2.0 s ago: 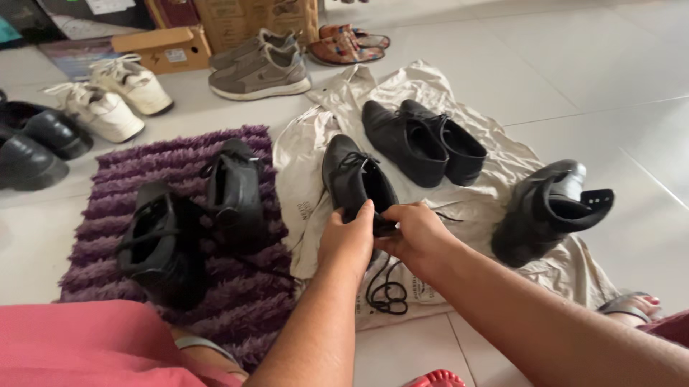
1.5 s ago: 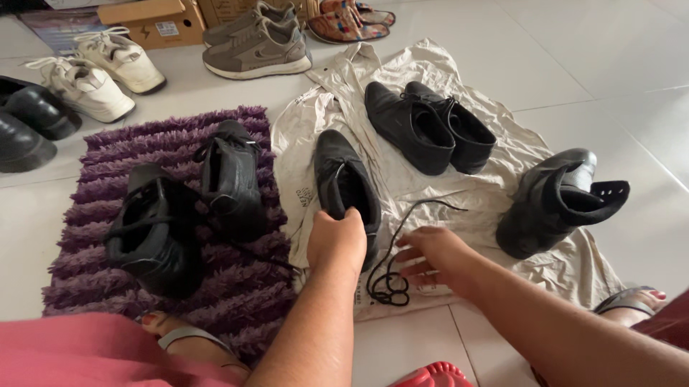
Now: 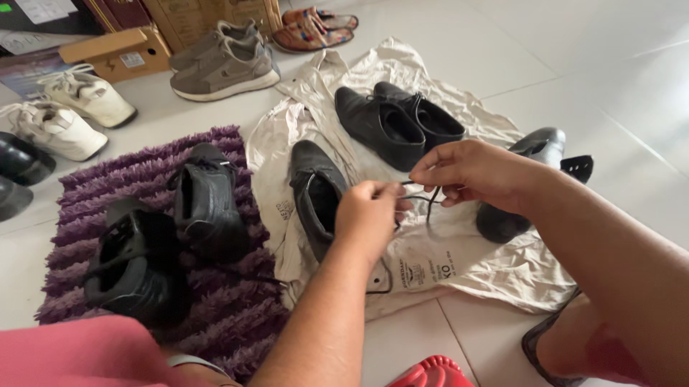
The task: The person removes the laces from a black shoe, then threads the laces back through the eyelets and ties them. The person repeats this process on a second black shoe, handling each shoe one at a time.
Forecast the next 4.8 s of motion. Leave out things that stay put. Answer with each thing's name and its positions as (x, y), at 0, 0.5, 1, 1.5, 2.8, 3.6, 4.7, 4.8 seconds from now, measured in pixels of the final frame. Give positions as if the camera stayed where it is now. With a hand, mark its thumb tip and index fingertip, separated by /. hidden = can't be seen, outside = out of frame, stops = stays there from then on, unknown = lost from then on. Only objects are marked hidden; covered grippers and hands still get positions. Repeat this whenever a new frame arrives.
loose black shoelace: (415, 199) (390, 189) (388, 212) (415, 167) (407, 223) (410, 229) (417, 222) (417, 220)
left hand: (396, 186)/(403, 195) (343, 143)/(356, 155) (379, 160)/(383, 167) (386, 160)/(390, 180) (375, 167)/(375, 167) (378, 168)/(376, 166) (399, 226)/(394, 231) (410, 219)/(405, 223)
right hand: (421, 176)/(417, 182) (450, 180)/(445, 182) (433, 162)/(427, 148) (445, 149)/(443, 155) (429, 163)/(424, 159) (442, 163)/(435, 155) (438, 147)/(429, 147) (436, 150)/(428, 150)

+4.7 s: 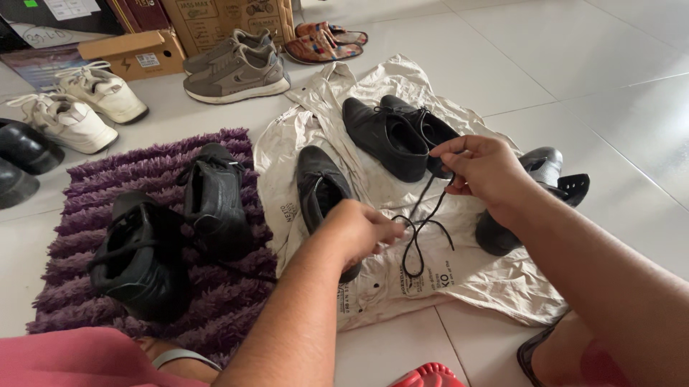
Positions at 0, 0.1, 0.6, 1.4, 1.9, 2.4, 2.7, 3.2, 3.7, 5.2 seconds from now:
loose black shoelace: (421, 221) (421, 220) (412, 233) (407, 238) (404, 217) (408, 215) (408, 221) (402, 222) (396, 223) (392, 222)
left hand: (404, 229)/(399, 235) (414, 223)/(409, 228) (391, 185)/(401, 199) (358, 172)/(369, 176) (386, 188)/(390, 195) (404, 186)/(412, 196) (395, 175)/(411, 183) (366, 168)/(377, 172) (352, 168)/(363, 174) (360, 168)/(372, 175)
right hand: (444, 157)/(435, 157) (441, 160)/(434, 160) (402, 192)/(391, 193) (388, 216)/(380, 227) (406, 168)/(400, 185) (406, 165)/(408, 176) (413, 178)/(404, 180) (395, 194)/(391, 205) (392, 203)/(388, 196) (392, 220)/(382, 218)

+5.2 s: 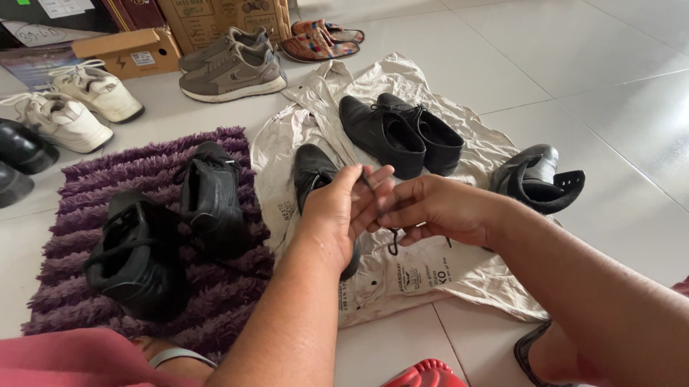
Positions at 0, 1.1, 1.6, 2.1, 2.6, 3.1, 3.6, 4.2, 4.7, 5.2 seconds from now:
loose black shoelace: (388, 221) (383, 221) (378, 217) (377, 209) (393, 206) (394, 212) (393, 206) (379, 206) (375, 204) (370, 206)
left hand: (355, 167)/(368, 175) (349, 170)/(363, 174) (349, 168)/(364, 175) (371, 174)/(383, 184) (394, 181)/(407, 194) (398, 180)/(412, 193) (386, 174)/(405, 182) (372, 162)/(385, 173) (361, 161)/(372, 164) (367, 164)/(376, 169)
right hand: (388, 219)/(377, 217) (387, 209)/(376, 214) (383, 232)/(382, 237) (390, 189)/(385, 209) (402, 161)/(405, 175) (400, 170)/(405, 187) (408, 190)/(398, 192) (406, 194)/(403, 202) (387, 225)/(378, 235) (387, 230)/(378, 243)

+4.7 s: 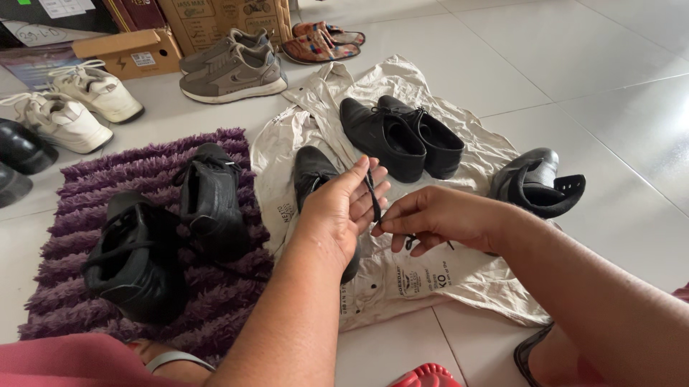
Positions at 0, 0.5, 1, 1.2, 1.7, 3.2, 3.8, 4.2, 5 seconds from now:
loose black shoelace: (376, 204) (370, 207) (378, 203) (381, 202) (393, 211) (368, 191) (390, 192) (392, 194) (359, 185)
left hand: (362, 161)/(373, 165) (367, 164)/(376, 169) (380, 170)/(391, 183) (375, 169)/(390, 182) (401, 176)/(412, 186) (353, 156)/(378, 165) (381, 169)/(406, 175) (383, 163)/(409, 174) (343, 153)/(362, 153)
right hand: (388, 225)/(379, 235) (387, 230)/(378, 243) (398, 168)/(387, 189) (402, 156)/(397, 175) (400, 162)/(408, 181) (395, 178)/(385, 196) (411, 145)/(405, 163) (413, 176)/(404, 182) (384, 217)/(377, 220)

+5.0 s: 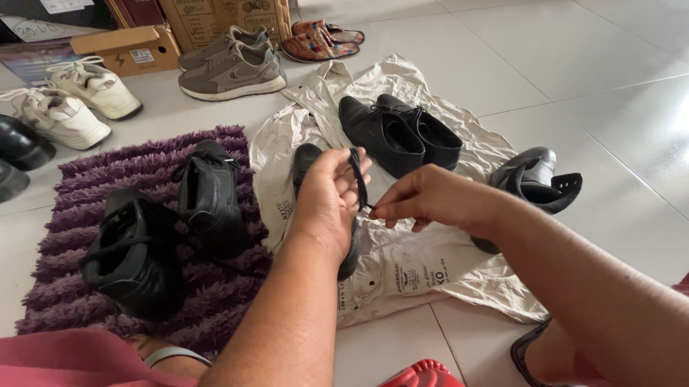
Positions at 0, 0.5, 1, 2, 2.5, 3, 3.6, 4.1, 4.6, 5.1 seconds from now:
loose black shoelace: (360, 183) (377, 186) (373, 180) (376, 184) (374, 190) (382, 188) (371, 193) (385, 191) (433, 181) (554, 164)
left hand: (344, 151)/(363, 151) (363, 157)/(384, 163) (352, 150)/(374, 150) (357, 158)/(364, 168) (354, 151)/(370, 164) (367, 158)/(382, 163) (363, 174)/(369, 170) (371, 169)/(387, 170) (392, 170)/(408, 174) (398, 183)/(412, 185)
right hand: (384, 215)/(377, 218) (382, 186)/(391, 189) (378, 172)/(380, 176) (373, 183)/(381, 168) (374, 180)/(373, 177) (386, 171)/(392, 173) (373, 181)/(378, 178) (384, 179)/(386, 184) (439, 165)/(443, 171) (573, 157)/(570, 160)

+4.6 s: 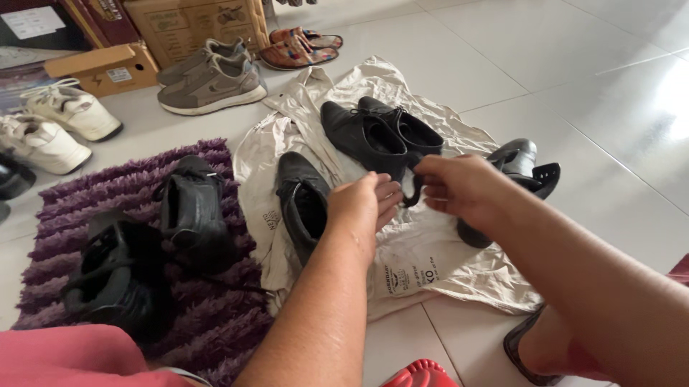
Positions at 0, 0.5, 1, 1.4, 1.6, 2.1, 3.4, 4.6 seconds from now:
black laced leather shoe: (304, 202) (304, 202) (304, 202) (304, 202) (304, 202) (304, 202) (348, 254) (361, 262)
loose black shoelace: (415, 183) (535, 156) (536, 165) (532, 175) hidden hidden hidden hidden
left hand: (373, 174)/(390, 177) (380, 187)/(393, 188) (388, 191)/(402, 193) (385, 193)/(399, 193) (376, 194)/(391, 195) (332, 195)/(347, 190) (305, 222)/(316, 213) (343, 218)/(336, 212)
right hand: (420, 166)/(424, 172) (553, 148)/(550, 152) (551, 153)/(557, 154) (548, 163)/(550, 162) (553, 157)/(555, 162) (488, 131)/(488, 130) (379, 246)/(386, 230) (361, 230)/(359, 221)

